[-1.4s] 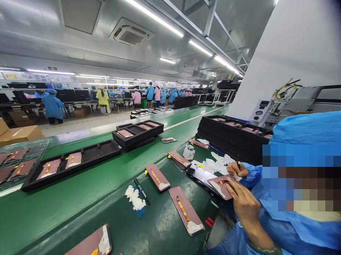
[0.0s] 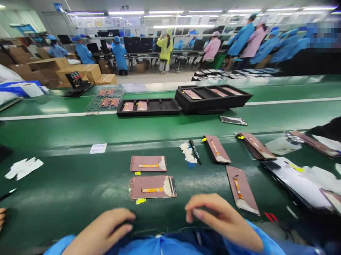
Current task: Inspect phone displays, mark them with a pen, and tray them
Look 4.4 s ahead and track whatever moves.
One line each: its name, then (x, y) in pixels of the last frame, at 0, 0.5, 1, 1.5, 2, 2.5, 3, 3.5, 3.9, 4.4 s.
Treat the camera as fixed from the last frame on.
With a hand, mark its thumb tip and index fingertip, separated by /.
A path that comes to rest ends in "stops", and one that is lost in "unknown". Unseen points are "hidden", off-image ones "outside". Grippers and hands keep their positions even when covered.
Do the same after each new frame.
pink-backed phone display with orange flex cable: (148, 164) (147, 166) (146, 160) (145, 163) (145, 163) (146, 163) (135, 157) (138, 159) (135, 158) (140, 158)
small white adhesive liner: hidden hidden hidden (155, 167) (155, 167) (156, 169) (160, 176) (193, 152) (192, 151) (187, 145)
left hand: (130, 217)/(135, 210) (133, 167)/(136, 167) (152, 162)/(155, 162) (144, 157)/(147, 155) (144, 158)/(148, 156) (145, 161)/(149, 159) (137, 154)/(138, 153) (139, 154)/(141, 152) (141, 153)/(142, 151) (145, 147)/(149, 148)
right hand: (187, 211)/(179, 212) (151, 172)/(150, 164) (156, 165)/(152, 158) (166, 162)/(163, 160) (163, 164)/(160, 163) (163, 164)/(161, 166) (165, 172)/(165, 178) (197, 150)/(199, 147) (194, 152)/(193, 148) (187, 149)/(180, 154)

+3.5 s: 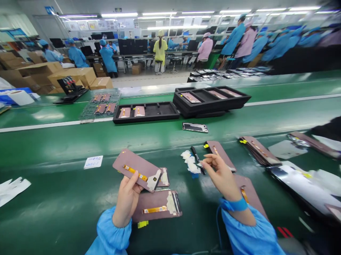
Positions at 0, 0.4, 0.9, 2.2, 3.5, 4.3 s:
pink-backed phone display with orange flex cable: (137, 170) (139, 168) (149, 168) (206, 167) (165, 192) (161, 190)
black and silver phone frame: (195, 127) (195, 127) (195, 127) hidden (151, 200) (151, 198)
small white adhesive liner: (198, 164) (196, 161) (191, 156) hidden hidden hidden
left hand: (139, 172)/(141, 168) (141, 170)/(142, 166) (146, 164)/(150, 164) unknown
right hand: (202, 162)/(204, 158) (198, 162)/(196, 157) (192, 162)/(184, 166) (211, 154)/(189, 154) (166, 198)/(160, 177) (161, 204)/(157, 179)

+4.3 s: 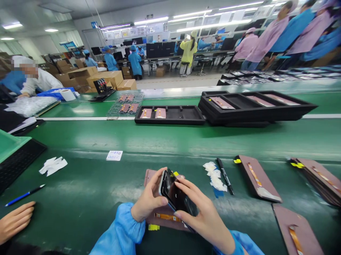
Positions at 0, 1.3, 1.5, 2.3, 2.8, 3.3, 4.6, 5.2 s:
pink-backed phone display with orange flex cable: (180, 196) (176, 197) (176, 197) (177, 197) (177, 197) (177, 197) (174, 183) (167, 176)
black and silver phone frame: (169, 201) (160, 189) (160, 189) (162, 188) (164, 188) (164, 187) hidden hidden
left hand: (166, 202)/(167, 169) (170, 204)/(167, 170) (170, 203)/(167, 170) (170, 210)/(169, 171) (168, 213)/(167, 172) (168, 212)/(167, 173) (163, 186)/(167, 175) (159, 178)/(163, 172)
right hand: (177, 211)/(175, 184) (174, 214)/(173, 187) (175, 214)/(173, 187) (175, 213)/(174, 188) (175, 216)/(174, 189) (173, 221)/(175, 188) (184, 194)/(176, 190) (183, 194)/(172, 189)

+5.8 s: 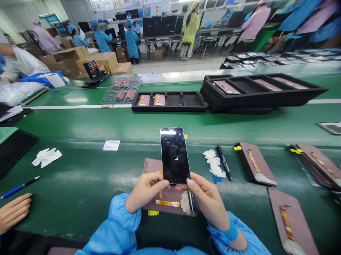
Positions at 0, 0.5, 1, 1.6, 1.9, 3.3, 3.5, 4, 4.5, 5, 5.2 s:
pink-backed phone display with orange flex cable: (175, 156) (178, 155) (178, 156) (179, 198) (181, 200) hidden (144, 130) (136, 131) stops
pink-backed phone display with orange flex cable: (169, 200) (169, 200) (169, 200) (169, 200) (169, 200) (169, 200) (169, 200) (169, 200) (175, 209) (190, 200) (188, 197)
left hand: (170, 182)/(168, 189) (167, 178)/(163, 189) (164, 175)/(168, 186) (168, 180)/(176, 179) (170, 184)/(179, 183) unknown
right hand: (188, 181)/(179, 171) (190, 178)/(179, 170) (187, 181)/(177, 174) (197, 174)/(185, 179) (195, 175)/(193, 186) (179, 176)/(176, 173) (172, 188)/(173, 184) (172, 192)/(175, 186) (169, 219)/(167, 188) (175, 196)/(177, 175) (173, 192)/(180, 171)

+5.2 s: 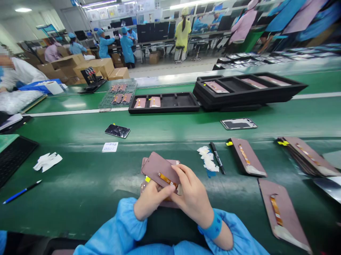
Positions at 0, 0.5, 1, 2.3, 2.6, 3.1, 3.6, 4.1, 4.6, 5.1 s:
pink-backed phone display with orange flex cable: (164, 173) (156, 169) (158, 171) (157, 163) (157, 163) (159, 165) (158, 164) (159, 165) (156, 163) (159, 160)
small white adhesive liner: hidden (174, 177) (179, 179) (179, 179) (180, 178) (181, 179) (180, 178) (179, 183) (195, 186) (211, 158)
left hand: (172, 186)/(174, 176) (162, 172)/(164, 167) (165, 176)/(168, 171) (163, 172)/(168, 170) (163, 172)/(167, 169) (162, 174)/(166, 167) (163, 173)/(166, 168) (163, 171)/(167, 169) (160, 169)/(162, 166) (156, 167)/(159, 165)
right hand: (168, 186)/(174, 166) (184, 176)/(181, 172) (185, 174)/(183, 174) (183, 178)/(183, 171) (179, 179)/(175, 177) (180, 178)/(176, 180) (180, 178)/(176, 176) (184, 182)/(184, 187) (198, 181)/(197, 188) (215, 154)/(215, 157)

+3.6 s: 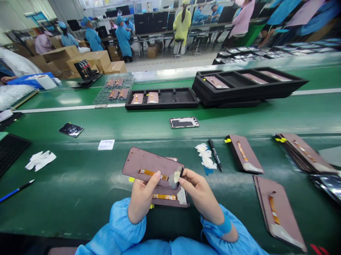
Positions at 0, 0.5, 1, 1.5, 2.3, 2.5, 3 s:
pink-backed phone display with orange flex cable: (153, 168) (153, 169) (150, 167) (147, 165) (175, 209) (179, 207) (182, 183)
small white adhesive liner: (177, 177) (176, 182) (192, 186) (209, 156) hidden hidden hidden
left hand: (159, 172)/(163, 167) (160, 171)/(164, 168) (156, 169)/(159, 165) (152, 167)/(156, 163) (171, 201)/(181, 204) (167, 202)/(182, 207) (185, 191)/(183, 186)
right hand: (177, 177)/(173, 175) (181, 181)/(181, 186) (195, 181)/(195, 187) (213, 152)/(213, 155) (194, 161)/(177, 164) (199, 166)/(186, 160) (209, 206)/(172, 185)

